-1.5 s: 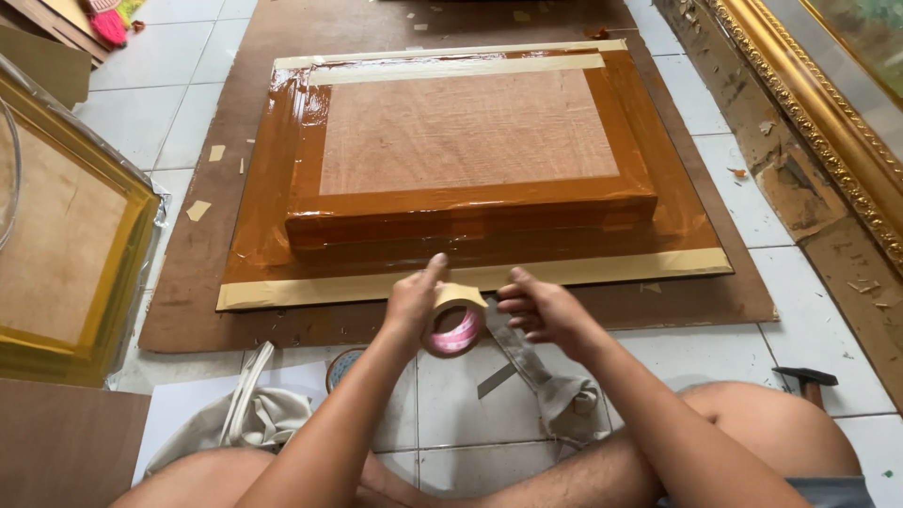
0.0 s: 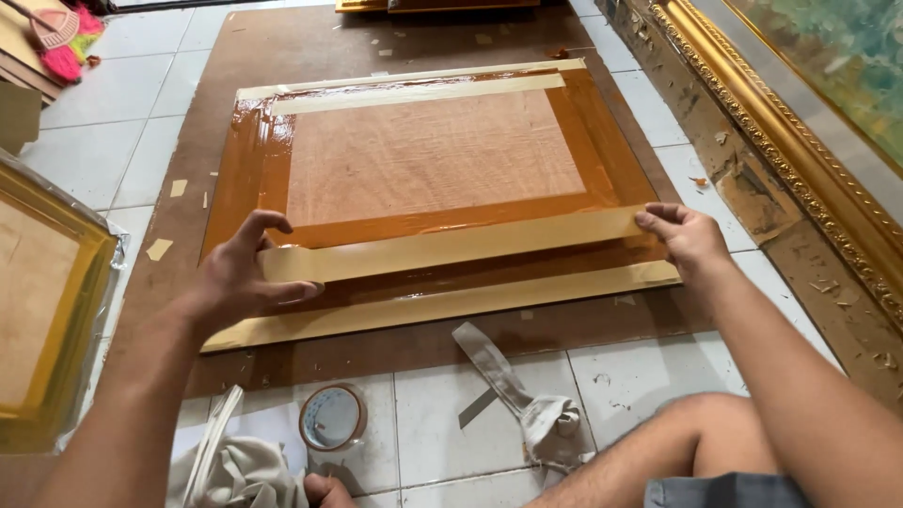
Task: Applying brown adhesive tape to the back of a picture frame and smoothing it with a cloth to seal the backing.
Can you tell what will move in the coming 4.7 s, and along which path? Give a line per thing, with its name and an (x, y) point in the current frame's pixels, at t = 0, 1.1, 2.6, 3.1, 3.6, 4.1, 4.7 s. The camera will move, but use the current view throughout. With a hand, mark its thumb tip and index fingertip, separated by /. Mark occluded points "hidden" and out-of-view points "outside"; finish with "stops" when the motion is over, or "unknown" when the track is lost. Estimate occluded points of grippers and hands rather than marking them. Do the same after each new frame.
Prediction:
tan tape roll with pink core: (282, 274) (332, 276) (332, 279) (333, 276) (336, 277) (301, 279) (307, 279)
left hand: (303, 285)/(286, 237) (349, 282)/(346, 277) (342, 280)/(337, 279) (344, 278)/(336, 280) (342, 274)/(334, 279) (334, 268)/(331, 274) (340, 277)/(338, 275)
right hand: (632, 217)/(647, 212) (626, 241)/(643, 220) (633, 258)/(621, 250) (620, 263)/(615, 255) (617, 266)/(614, 250) (506, 284)/(495, 263) (625, 257)/(622, 256)

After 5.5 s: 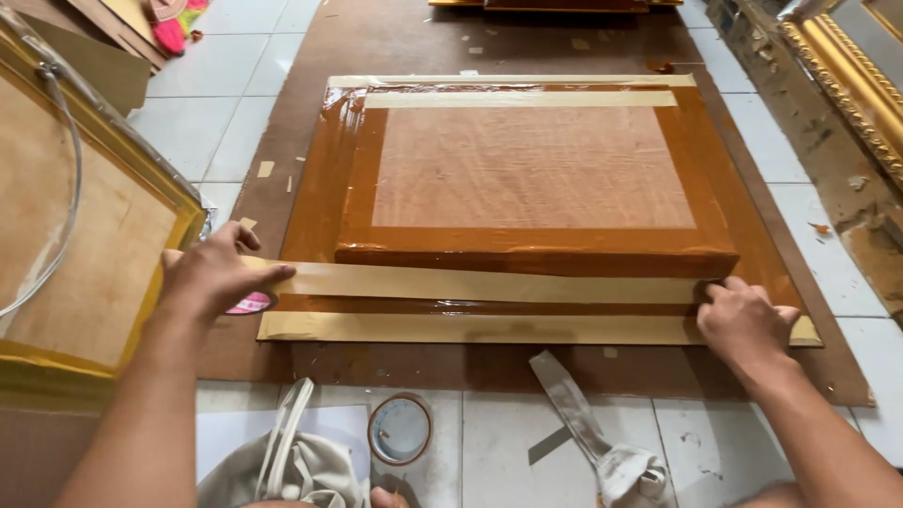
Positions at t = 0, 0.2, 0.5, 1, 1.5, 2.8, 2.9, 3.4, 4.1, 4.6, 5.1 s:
small grey cloth rag: (618, 463) (618, 463) (618, 463) (618, 463) (618, 463) (409, 282) (376, 278) (543, 279) (561, 284) (733, 282) (518, 283)
left hand: (299, 266)/(258, 249) (304, 265)/(267, 248) (300, 263)/(274, 253) (295, 260)/(280, 251) (321, 257)/(298, 234) (374, 332)/(367, 291) (369, 336)/(360, 292) (362, 344)/(362, 296) (377, 344)/(378, 292) (374, 351)/(380, 297) (368, 330)/(351, 304)
right hand: (717, 307)/(713, 298) (716, 304)/(715, 292) (711, 304)/(714, 290) (703, 307)/(709, 293) (608, 461)/(580, 409) (438, 311)/(424, 294) (403, 306)/(389, 297) (571, 303)/(571, 296) (566, 308)/(567, 299) (730, 304)/(728, 297) (517, 315)/(508, 298)

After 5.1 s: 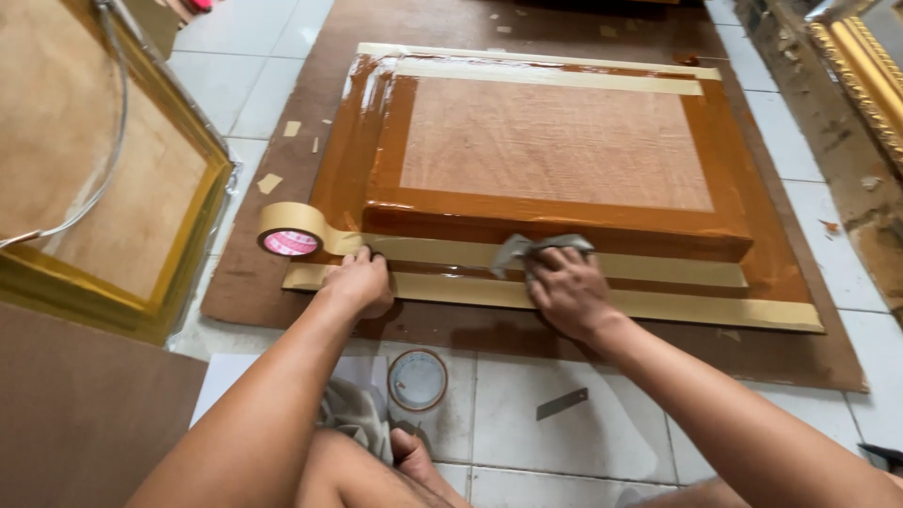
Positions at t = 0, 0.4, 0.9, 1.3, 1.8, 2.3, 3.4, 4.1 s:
small grey cloth rag: (536, 253) (381, 240) (372, 232) (449, 247) (732, 273) (564, 262) (717, 328) (738, 428)
left hand: (389, 289)/(373, 265) (314, 235)/(321, 230) (303, 231)/(312, 224) (383, 275)/(389, 267) (416, 292)/(423, 283) (437, 312)/(440, 271) (450, 342)/(459, 312) (502, 405)/(542, 355)
right hand: (533, 284)/(525, 268) (390, 269)/(377, 249) (375, 258)/(376, 251) (461, 279)/(457, 276) (706, 299)/(705, 282) (502, 291)/(509, 270) (705, 358)/(719, 358) (563, 408)/(557, 396)

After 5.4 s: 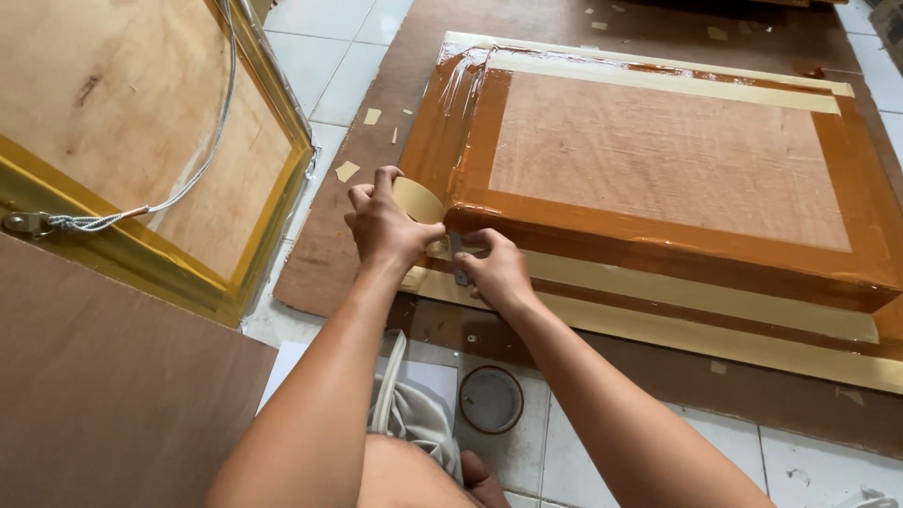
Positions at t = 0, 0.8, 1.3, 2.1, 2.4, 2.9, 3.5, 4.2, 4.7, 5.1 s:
tan tape roll with pink core: (412, 206) (398, 201) (401, 200) (400, 199) (395, 198) (392, 197) (371, 186) (440, 204) (667, 359) (669, 404)
snap-off cutter blade: (459, 258) (454, 254) (455, 256) (449, 264) (449, 270) (446, 271) (446, 295) (574, 361) (684, 459) outside
left hand: (439, 228)/(397, 179) (431, 217)/(378, 175) (432, 217)/(381, 173) (431, 218)/(380, 174) (427, 219)/(376, 175) (424, 214)/(371, 173) (404, 196)/(342, 162) (478, 206)/(416, 192) (703, 398)/(650, 369) (705, 452)/(649, 423)
right hand: (460, 261)/(468, 243) (463, 256)/(460, 239) (463, 255)/(459, 237) (454, 266)/(450, 248) (452, 282)/(448, 263) (451, 288)/(433, 262) (442, 298)/(437, 249) (585, 365)/(565, 347) (695, 451)/(690, 439) (742, 423)/(698, 379)

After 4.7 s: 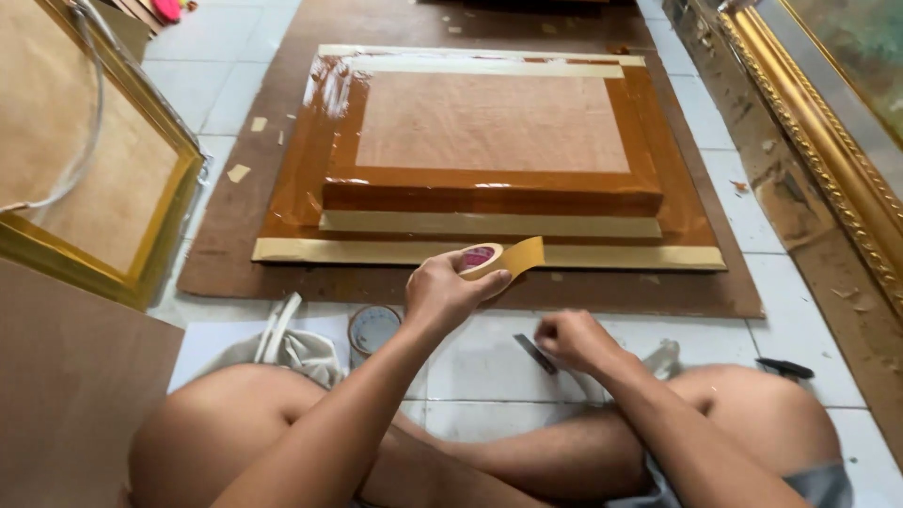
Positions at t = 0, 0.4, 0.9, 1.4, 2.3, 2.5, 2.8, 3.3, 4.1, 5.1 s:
tan tape roll with pink core: (480, 262) (493, 299) (509, 342) (506, 351) (511, 360) (514, 352) (500, 348) stops
left hand: (502, 282)/(476, 277) (522, 328)/(487, 320) (498, 375)/(505, 312) (519, 379)/(505, 319) (507, 394)/(507, 326) (525, 372)/(507, 310) (455, 270)/(433, 235) (448, 251)/(424, 220) (293, 224)/(260, 219) (273, 229)/(261, 227)
right hand: (542, 345)/(540, 339) (526, 291)/(515, 279) (522, 298)/(502, 317) (518, 309)/(507, 334) (526, 333)/(526, 333) (524, 319)/(521, 315) (515, 260)/(517, 243) (564, 236)/(577, 238) (663, 221)/(676, 213) (676, 225)/(699, 231)

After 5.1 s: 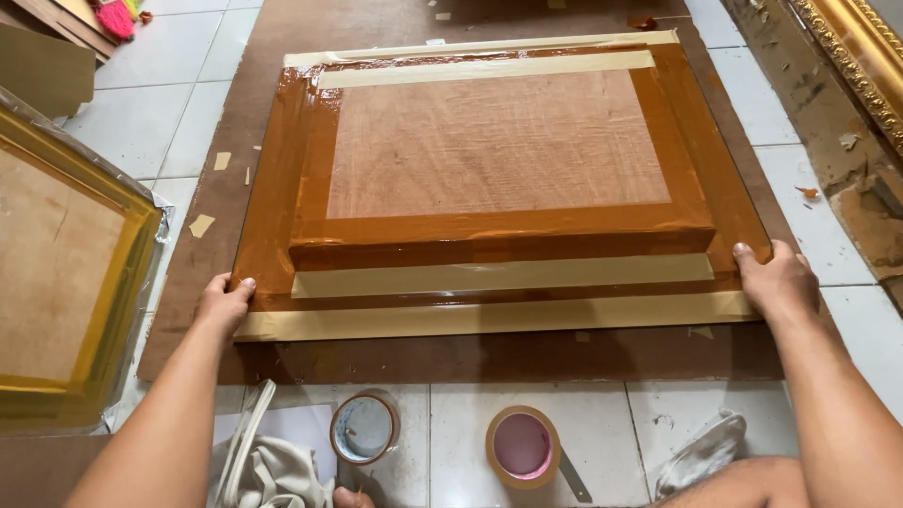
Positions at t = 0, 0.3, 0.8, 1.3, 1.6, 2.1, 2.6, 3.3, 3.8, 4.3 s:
tan tape roll with pink core: (522, 446) (522, 446) (522, 446) (537, 403) (504, 319) (554, 373) (469, 312) (512, 288) (499, 286) (496, 280)
small grey cloth rag: (703, 454) (703, 454) (703, 454) (703, 454) (703, 454) (687, 451) (591, 339) (538, 356) stops
left hand: (247, 284)/(236, 279) (248, 283)/(232, 278) (381, 304)/(360, 295) (538, 449)/(528, 431) (509, 380)/(488, 378) (554, 417)/(542, 414) (487, 341)/(484, 316) (516, 335)/(520, 319) (490, 327)/(506, 318) (485, 324)/(502, 310)
right hand: (742, 246)/(771, 250) (743, 245)/(772, 251) (672, 253)/(678, 223) (541, 343)/(525, 322) (527, 352)/(518, 283) (668, 438)/(706, 421) (647, 283)/(635, 264) (516, 332)/(518, 244) (518, 319)/(520, 257) (511, 311)/(523, 255)

